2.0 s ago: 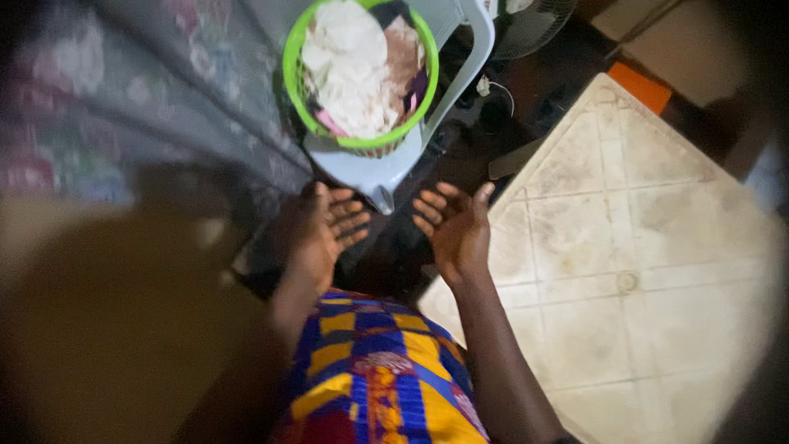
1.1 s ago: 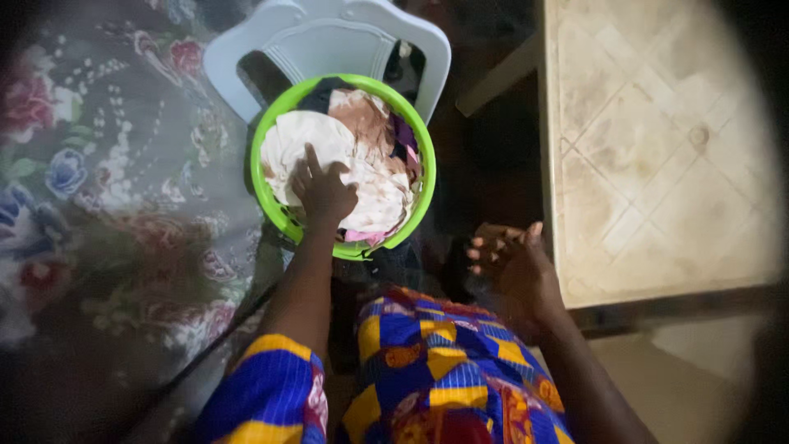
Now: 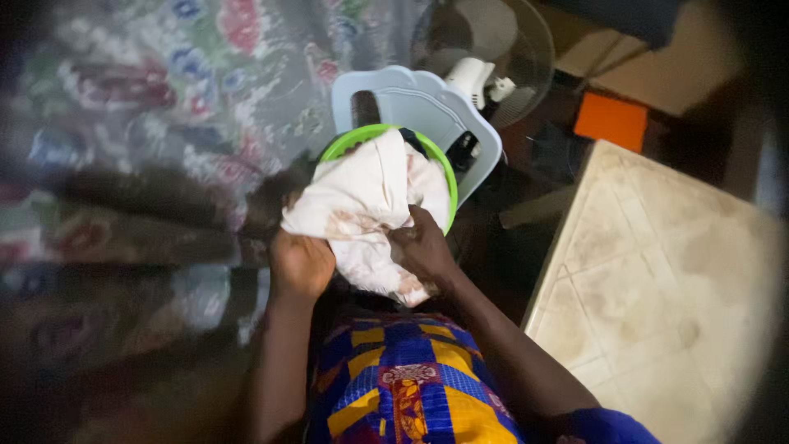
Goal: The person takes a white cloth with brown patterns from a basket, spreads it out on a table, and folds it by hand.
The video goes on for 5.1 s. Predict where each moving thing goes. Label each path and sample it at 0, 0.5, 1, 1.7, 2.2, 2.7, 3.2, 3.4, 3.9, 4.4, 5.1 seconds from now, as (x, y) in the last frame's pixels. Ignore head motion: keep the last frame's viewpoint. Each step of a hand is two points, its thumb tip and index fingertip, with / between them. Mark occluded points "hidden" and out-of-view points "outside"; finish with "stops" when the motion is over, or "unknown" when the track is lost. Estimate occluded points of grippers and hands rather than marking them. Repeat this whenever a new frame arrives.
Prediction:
white cloth with brown patterns: (367, 212) (374, 211) (357, 179) (363, 152) (389, 143) (342, 80) (382, 49) (371, 74) (350, 60) (324, 63) (316, 69)
left hand: (295, 209)/(310, 187) (363, 207)/(352, 145) (261, 117)/(269, 124) (333, 70)/(339, 67) (340, 107)/(322, 72) outside (265, 22)/(265, 0) outside outside outside outside
right hand: (394, 232)/(411, 208) (405, 166)/(391, 169) (453, 144)/(438, 143) (415, 178)/(412, 146) (411, 109)/(410, 77) (492, 83)/(509, 24) outside outside (449, 133)/(436, 128) (496, 89)/(481, 102) (355, 176)/(372, 133)

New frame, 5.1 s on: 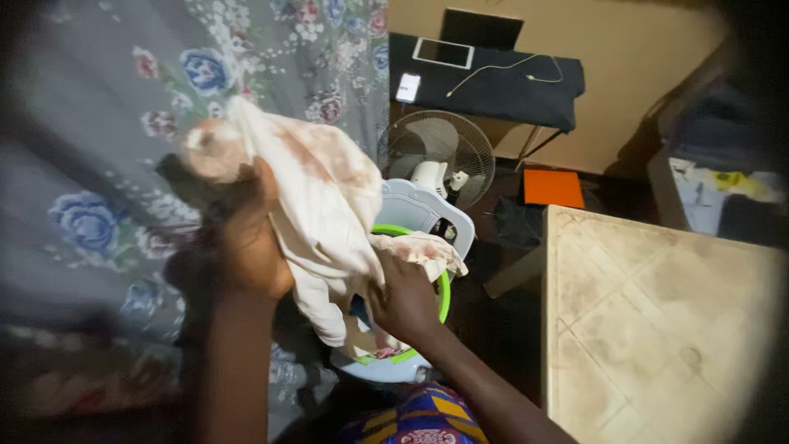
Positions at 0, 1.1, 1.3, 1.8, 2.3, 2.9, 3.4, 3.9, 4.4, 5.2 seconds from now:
white cloth with brown patterns: (323, 216) (350, 255) (390, 258) (367, 297) (377, 292) (435, 297) (419, 300) (405, 299) (426, 283) (479, 330)
left hand: (257, 164)/(281, 139) (248, 259)/(282, 201) (290, 267)/(304, 243) (354, 284)/(377, 274) (310, 266)/(332, 249) (399, 291)/(419, 281) (389, 294)/(396, 276) (369, 287)/(382, 275) (344, 276)/(372, 250) (428, 331)/(432, 315)
right hand: (366, 295)/(375, 251) (410, 265)/(430, 233) (460, 238)/(459, 223) (424, 257)/(388, 248) (431, 306)/(452, 278) (466, 302)/(457, 289) (466, 286)/(437, 281) (446, 284)/(432, 271) (475, 275)/(449, 269) (554, 308)/(518, 296)

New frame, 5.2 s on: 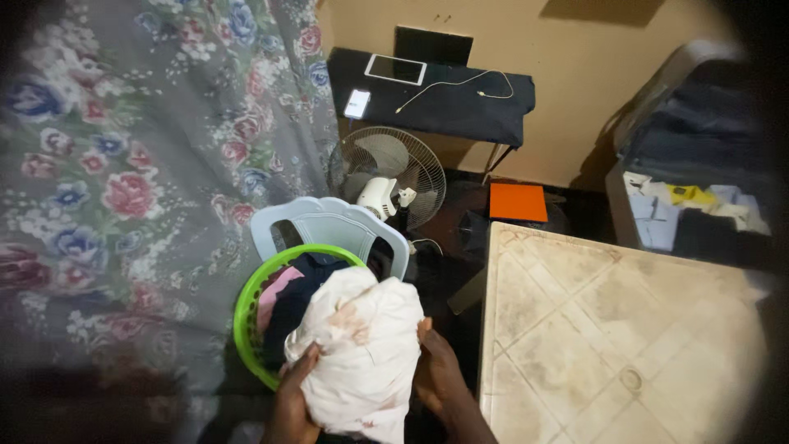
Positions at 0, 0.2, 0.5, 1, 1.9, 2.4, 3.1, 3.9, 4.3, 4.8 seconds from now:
white cloth with brown patterns: (360, 352) (367, 361) (360, 366) (365, 428) outside outside (753, 411) (722, 394) (723, 418) (720, 439)
left hand: (311, 356)/(322, 341) (319, 362)/(334, 342) (298, 363)/(329, 342) (310, 398)/(346, 385) outside (660, 412)/(677, 400) (663, 426)/(637, 390) outside outside outside
right hand: (422, 324)/(400, 316) (428, 331)/(391, 323) (431, 345)/(389, 332) (439, 411)/(406, 396) outside outside outside outside outside outside

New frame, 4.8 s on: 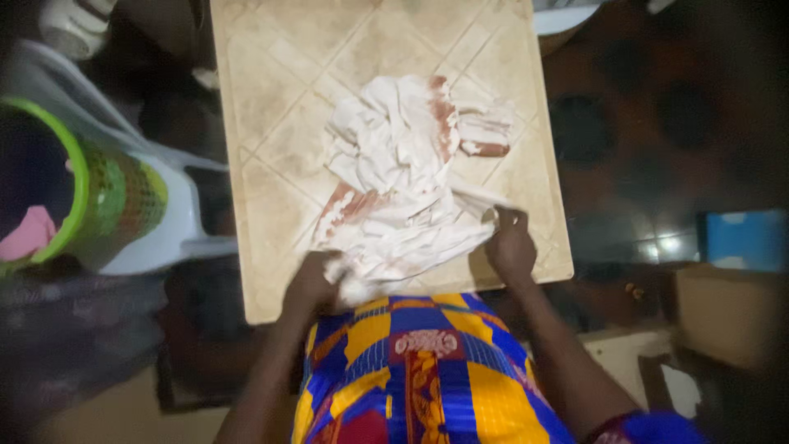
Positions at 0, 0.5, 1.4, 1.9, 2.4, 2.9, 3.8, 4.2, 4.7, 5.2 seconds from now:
white cloth with brown patterns: (404, 187) (405, 177) (405, 152) outside (421, 124) (380, 117) (383, 146) (384, 149) (386, 132) (389, 125)
left hand: (351, 265)/(339, 250) (338, 228)/(343, 234) (328, 138)/(343, 129) outside (301, 206)/(264, 156) (322, 262)/(320, 244) (305, 266)/(295, 262) (316, 253)/(323, 248) (247, 196)/(295, 193) (303, 191)/(286, 142)
right hand: (495, 234)/(495, 209) (455, 253)/(471, 225) (450, 221)/(458, 197) outside (533, 176)/(524, 164) (460, 246)/(468, 224) (450, 246)/(452, 236) (459, 225)/(465, 231) (506, 196)/(503, 194) (523, 180)/(516, 169)

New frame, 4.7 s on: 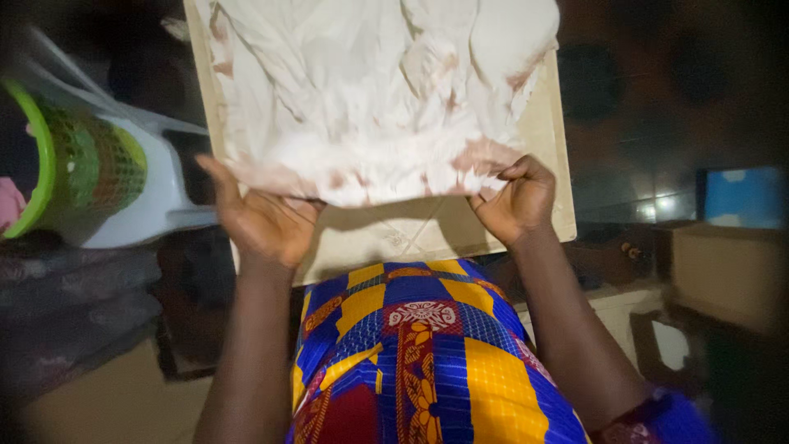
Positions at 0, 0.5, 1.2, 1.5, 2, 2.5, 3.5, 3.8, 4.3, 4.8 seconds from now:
white cloth with brown patterns: (372, 96) (374, 86) (376, 77) (378, 73) (367, 62) (367, 58) (376, 48) (374, 54) (373, 64) (367, 66)
left hand: (219, 172)/(275, 168) (276, 164)/(255, 108) (221, 151)/(277, 129) (361, 168)/(367, 147) (338, 150)/(356, 135) (352, 168)/(361, 148) (270, 148)/(298, 124) (258, 147)/(291, 121) (232, 156)/(260, 123) (229, 161)/(247, 131)
right hand: (507, 166)/(504, 164) (526, 148)/(519, 135) (440, 166)/(435, 148) (430, 179)/(425, 153) (501, 143)/(461, 133) (436, 160)/(417, 151) (477, 145)/(442, 133) (491, 141)/(458, 126) (485, 160)/(483, 142) (499, 145)/(470, 130)

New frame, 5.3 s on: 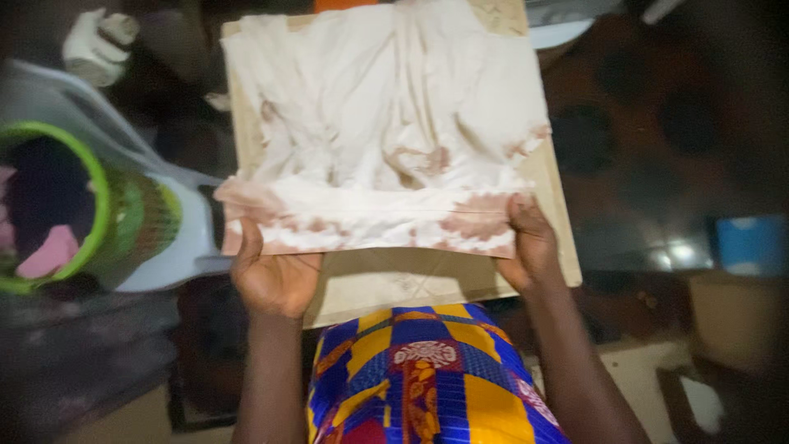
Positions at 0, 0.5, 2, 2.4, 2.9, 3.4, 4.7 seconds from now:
white cloth with brown patterns: (382, 131) (381, 135) (409, 141) (417, 139) (422, 130) (410, 141) (416, 138)
left hand: (245, 219)/(268, 191) (227, 222)/(283, 191) (374, 243)/(379, 244) (397, 262)/(404, 259) (354, 238)/(401, 227) (339, 218)/(365, 203) (381, 224)/(395, 229)
right hand: (514, 200)/(500, 180) (532, 197)/(512, 180) (469, 234)/(464, 221) (437, 176)/(431, 181) (415, 268)/(427, 241) (429, 292)/(420, 266) (417, 271)/(427, 230)

